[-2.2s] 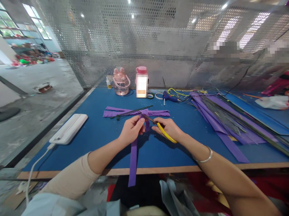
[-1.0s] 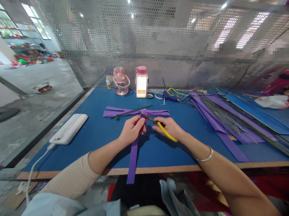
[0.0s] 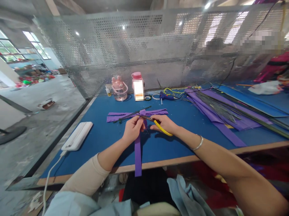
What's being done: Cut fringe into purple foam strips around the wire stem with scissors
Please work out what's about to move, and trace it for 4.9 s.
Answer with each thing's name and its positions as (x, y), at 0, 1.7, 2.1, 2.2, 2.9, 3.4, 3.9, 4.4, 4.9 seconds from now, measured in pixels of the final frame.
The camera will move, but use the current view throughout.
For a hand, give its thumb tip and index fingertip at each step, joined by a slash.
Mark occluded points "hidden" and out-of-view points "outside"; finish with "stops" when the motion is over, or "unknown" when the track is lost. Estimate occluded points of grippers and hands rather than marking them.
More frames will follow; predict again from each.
yellow-handled scissors: (156, 122) (167, 107) (160, 114) (158, 116) (157, 119) stops
purple foam strip: (138, 139) (136, 119) (130, 110) (132, 108) (141, 110) stops
left hand: (144, 118)/(144, 124) (134, 114)/(130, 119) (131, 106)/(132, 110) (133, 107)/(134, 110) (142, 111)/(143, 114) (144, 113)/(145, 116) (143, 113)/(144, 115) (142, 112)/(142, 117) (143, 113)/(144, 117)
right hand: (149, 129)/(150, 123) (160, 110)/(159, 107) (154, 118)/(154, 115) (152, 122)/(153, 116) (150, 127)/(149, 117) (150, 127)/(149, 118) (150, 124)/(150, 120) (150, 130)/(149, 118) (150, 124)/(150, 121)

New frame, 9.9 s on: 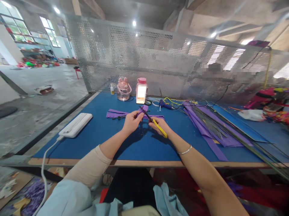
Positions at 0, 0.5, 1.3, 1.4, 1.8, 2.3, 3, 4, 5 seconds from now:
right hand: (148, 124)/(150, 125) (153, 126)/(148, 123) (148, 124)/(151, 125) (149, 124)/(150, 124) (152, 128)/(147, 123) (147, 125)/(149, 125) (150, 129)/(148, 122) (148, 123)/(151, 124) (148, 125)/(147, 124)

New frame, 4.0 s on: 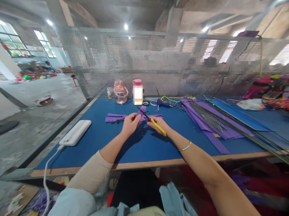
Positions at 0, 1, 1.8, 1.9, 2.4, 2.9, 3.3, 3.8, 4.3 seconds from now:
yellow-handled scissors: (152, 121) (151, 122) (151, 121) (151, 121) (151, 122) (152, 121) (152, 116) (153, 120) (157, 127)
purple foam strip: (140, 112) (141, 112) (140, 112) (140, 112) (141, 112) (141, 112) (136, 113) (136, 119) (138, 120)
left hand: (141, 115)/(141, 119) (141, 116)/(141, 117) (141, 114)/(140, 118) (141, 115)/(140, 118) (141, 115)/(140, 122) (142, 115)/(141, 119) (137, 115)/(139, 119) (138, 119)/(138, 124) (140, 122)/(141, 125)
right hand: (147, 123)/(149, 124) (146, 126)/(146, 125) (149, 128)/(145, 122) (148, 128)/(144, 122) (145, 127)/(145, 125) (147, 124)/(148, 125) (149, 122)/(148, 118) (148, 124)/(149, 122) (153, 136)/(153, 129)

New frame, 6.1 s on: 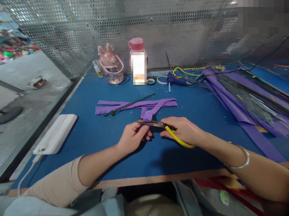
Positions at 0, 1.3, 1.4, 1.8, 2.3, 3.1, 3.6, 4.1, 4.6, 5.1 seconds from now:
left hand: (150, 124)/(150, 134) (149, 125)/(150, 128) (149, 124)/(150, 128) (148, 125)/(151, 128) (148, 126)/(151, 131) (147, 121)/(149, 127) (151, 127)/(151, 137) (152, 127)/(155, 132) (150, 126)/(153, 131) (150, 127)/(153, 136)
right hand: (160, 134)/(161, 129) (163, 128)/(161, 128) (162, 129)/(161, 127) (160, 147)/(158, 124) (159, 138)/(159, 126) (161, 144)/(159, 122) (159, 140)/(159, 127) (161, 135)/(162, 129) (164, 150)/(159, 125) (162, 137)/(161, 130)

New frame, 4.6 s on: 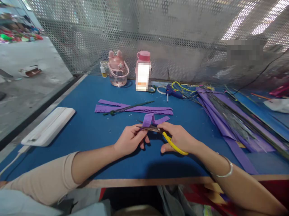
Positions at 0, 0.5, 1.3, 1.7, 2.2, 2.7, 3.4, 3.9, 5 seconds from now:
left hand: (149, 129)/(150, 134) (149, 130)/(149, 139) (147, 130)/(147, 137) (148, 130)/(145, 141) (147, 127)/(147, 135) (147, 129)/(147, 138) (149, 128)/(149, 134) stops
right hand: (158, 154)/(156, 130) (157, 141)/(157, 134) (158, 152)/(156, 130) (158, 138)/(159, 134) (158, 142)/(158, 129) (158, 152)/(156, 131) (160, 134)/(159, 135) (159, 153)/(156, 129) (158, 145)/(156, 126)

